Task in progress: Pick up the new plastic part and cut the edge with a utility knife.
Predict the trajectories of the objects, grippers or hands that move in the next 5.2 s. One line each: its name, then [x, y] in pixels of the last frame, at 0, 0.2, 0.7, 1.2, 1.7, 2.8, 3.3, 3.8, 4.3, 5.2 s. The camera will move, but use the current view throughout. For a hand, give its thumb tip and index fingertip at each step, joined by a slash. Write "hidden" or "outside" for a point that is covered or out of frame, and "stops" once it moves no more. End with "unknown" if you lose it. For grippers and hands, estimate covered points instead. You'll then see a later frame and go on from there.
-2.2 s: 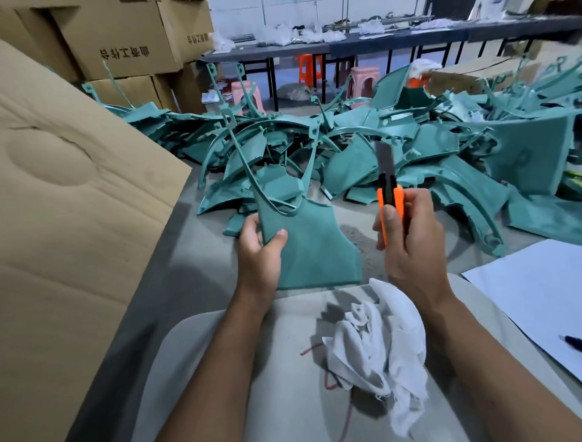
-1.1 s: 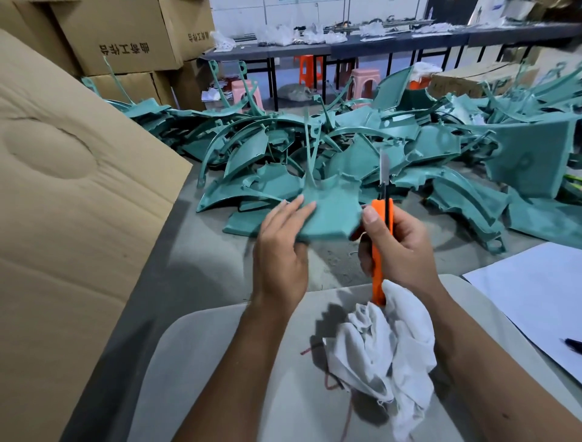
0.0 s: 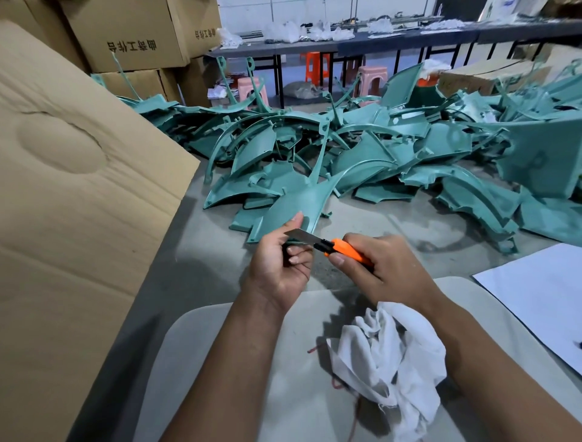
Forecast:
teal plastic part with curved arm: [296, 208] [302, 206] [307, 215] [281, 206] [284, 210] [287, 211] [279, 207] [269, 200] [265, 196] [290, 214]
orange utility knife: [346, 251] [345, 250] [420, 205] [407, 209] [433, 197] [399, 205] [358, 225] [355, 238] [343, 249] [436, 203]
left hand: [302, 219]/[295, 229] [307, 221]/[300, 231] [307, 232]/[306, 229] [295, 223]/[290, 204] [292, 232]/[292, 207] [299, 229]/[298, 201] [294, 220]/[287, 199] [288, 215]/[283, 200] [279, 213]/[273, 194] [294, 229]/[298, 201]
right hand: [331, 251]/[356, 269] [330, 252]/[354, 269] [409, 197]/[416, 230] [402, 209]/[404, 223] [426, 203]/[418, 212] [394, 211]/[388, 217] [357, 229]/[353, 227] [353, 243]/[350, 241] [345, 253]/[335, 250] [433, 199]/[437, 225]

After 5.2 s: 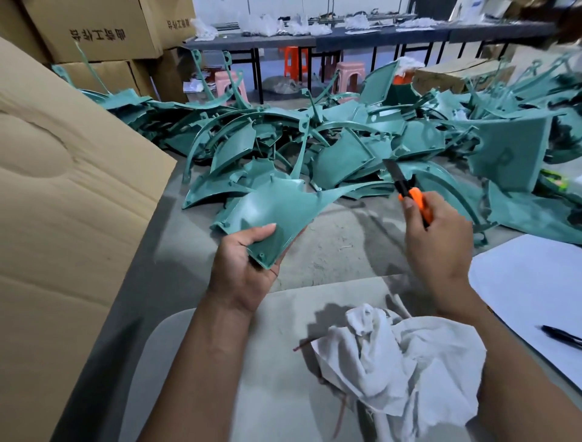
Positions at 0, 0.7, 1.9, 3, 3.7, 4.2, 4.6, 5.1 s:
teal plastic part with curved arm: [273, 214] [269, 213] [244, 222] [284, 252] [270, 259] [266, 264] [262, 262] [259, 263]
orange utility knife: [414, 200] [323, 246] [409, 197] [393, 221] [346, 256] [343, 259] [341, 249] [338, 255]
left hand: [277, 229]/[281, 201] [280, 223]/[284, 211] [236, 237]/[226, 209] [255, 235]/[268, 241] [257, 244]/[258, 246] [265, 250]/[252, 251] [250, 257]/[255, 247] [238, 259]/[247, 252]
right hand: [411, 195]/[415, 220] [316, 248]/[315, 250] [407, 200]/[408, 194] [398, 222]/[398, 213] [349, 261]/[334, 249] [345, 261]/[332, 252] [342, 255]/[329, 245] [341, 259]/[325, 249]

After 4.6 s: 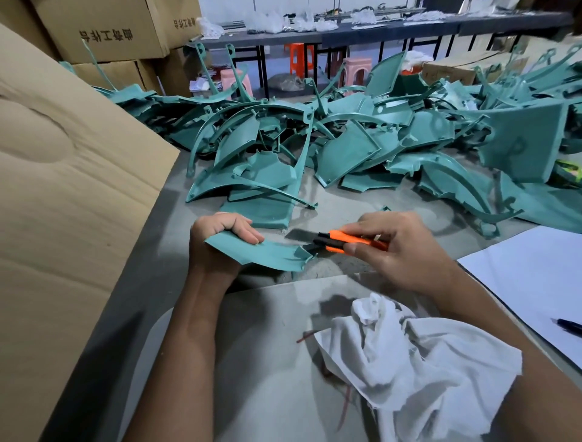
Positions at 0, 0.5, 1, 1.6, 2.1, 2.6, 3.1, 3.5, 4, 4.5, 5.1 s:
teal plastic part with curved arm: [266, 253] [263, 255] [254, 234] [263, 238] [255, 232] [249, 230] [281, 213] [288, 208] [303, 211] [293, 198] [302, 204]
orange utility knife: [346, 241] [343, 247] [343, 216] [337, 236] [339, 227] [334, 228] [358, 206] [351, 208] [376, 200] [395, 196] [402, 191]
left hand: [254, 249]/[258, 238] [241, 251]/[250, 243] [231, 228]/[242, 214] [237, 234]/[250, 231] [227, 233]/[244, 233] [221, 229]/[227, 240] [287, 226]/[285, 221] [290, 210]/[294, 204] [286, 217]/[299, 199] [297, 206]/[298, 198] [307, 212]/[312, 203]
right hand: [347, 247]/[333, 236] [345, 251]/[329, 240] [349, 215]/[343, 211] [339, 229]/[335, 232] [346, 222]/[339, 223] [341, 221]/[330, 217] [366, 202]/[360, 200] [344, 205]/[354, 221] [369, 196]/[376, 213] [387, 191]/[396, 212] [399, 186]/[400, 204]

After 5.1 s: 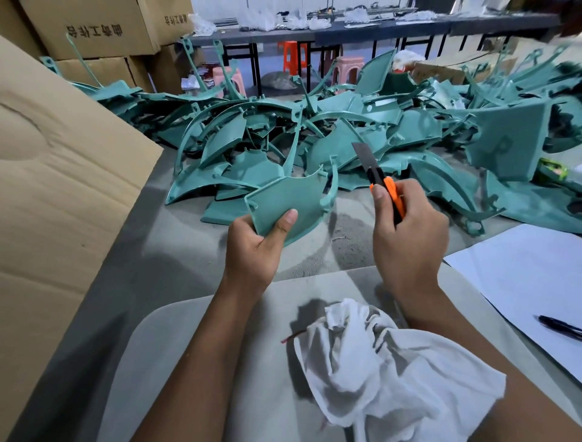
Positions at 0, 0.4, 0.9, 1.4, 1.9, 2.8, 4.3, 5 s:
teal plastic part with curved arm: [286, 202] [291, 204] [278, 194] [315, 224] [285, 170] [264, 169] [273, 158] [293, 168]
orange utility knife: [387, 190] [362, 199] [365, 201] [379, 207] [385, 194] [361, 203] [350, 204] [396, 191]
left hand: [293, 211]/[297, 202] [289, 214]/[294, 207] [241, 194]/[282, 186] [260, 189]/[289, 195] [292, 203]/[276, 188] [256, 186]/[251, 174] [262, 195]/[259, 202] [268, 205]/[270, 200]
right hand: [383, 184]/[385, 202] [354, 194]/[360, 206] [332, 200]/[352, 205] [350, 206]/[355, 222] [368, 187]/[372, 205] [351, 197]/[363, 221] [346, 203]/[355, 223] [390, 185]/[397, 212]

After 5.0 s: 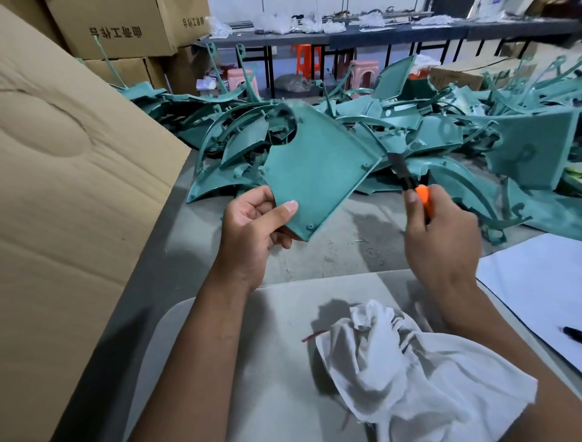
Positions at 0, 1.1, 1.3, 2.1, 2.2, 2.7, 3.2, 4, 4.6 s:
teal plastic part with curved arm: [318, 170] [287, 203] [294, 208] [280, 199] [280, 199] [287, 204] [287, 196] [309, 163] [303, 173]
orange utility knife: [419, 196] [389, 204] [369, 212] [377, 215] [358, 230] [376, 212] [359, 232] [363, 224] [417, 196]
left hand: [293, 207]/[294, 201] [245, 196]/[250, 183] [253, 200]/[265, 195] [237, 197]/[252, 189] [236, 196]/[250, 187] [243, 200]/[254, 196] [240, 202]/[248, 194] [279, 187]/[286, 186] [272, 189]/[274, 189]
right hand: [414, 190]/[420, 217] [380, 198]/[385, 222] [361, 210]/[369, 227] [362, 212]/[374, 228] [345, 229]/[355, 238] [364, 207]/[370, 222] [344, 231]/[348, 238] [348, 220]/[356, 233] [408, 188]/[412, 219]

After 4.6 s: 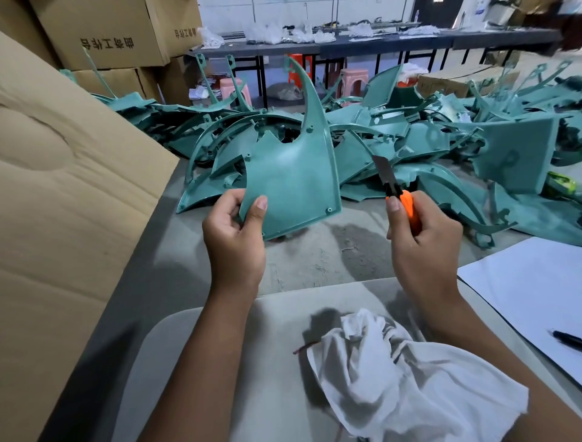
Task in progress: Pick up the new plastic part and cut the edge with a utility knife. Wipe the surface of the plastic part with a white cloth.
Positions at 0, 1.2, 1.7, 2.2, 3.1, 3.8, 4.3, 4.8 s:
teal plastic part with curved arm: [291, 182] [292, 219] [250, 185] [259, 195] [340, 186] [319, 231] [277, 212] [238, 194]
orange utility knife: [404, 204] [376, 216] [361, 256] [360, 266] stops
white cloth: [411, 383] [411, 383] [411, 383] [383, 374] [377, 235] [407, 236] [372, 252] [391, 218]
left hand: [260, 199]/[262, 199] [260, 253]/[277, 237] [226, 204]/[213, 197] [234, 207]/[227, 197] [341, 229]/[337, 202] [295, 243]/[300, 223] unknown
right hand: [395, 196]/[400, 227] [364, 220]/[368, 218] [338, 255]/[346, 237] [318, 314]/[317, 305] [389, 196]/[395, 236] [413, 199]/[405, 210] [364, 211]/[367, 227] [408, 195]/[391, 193]

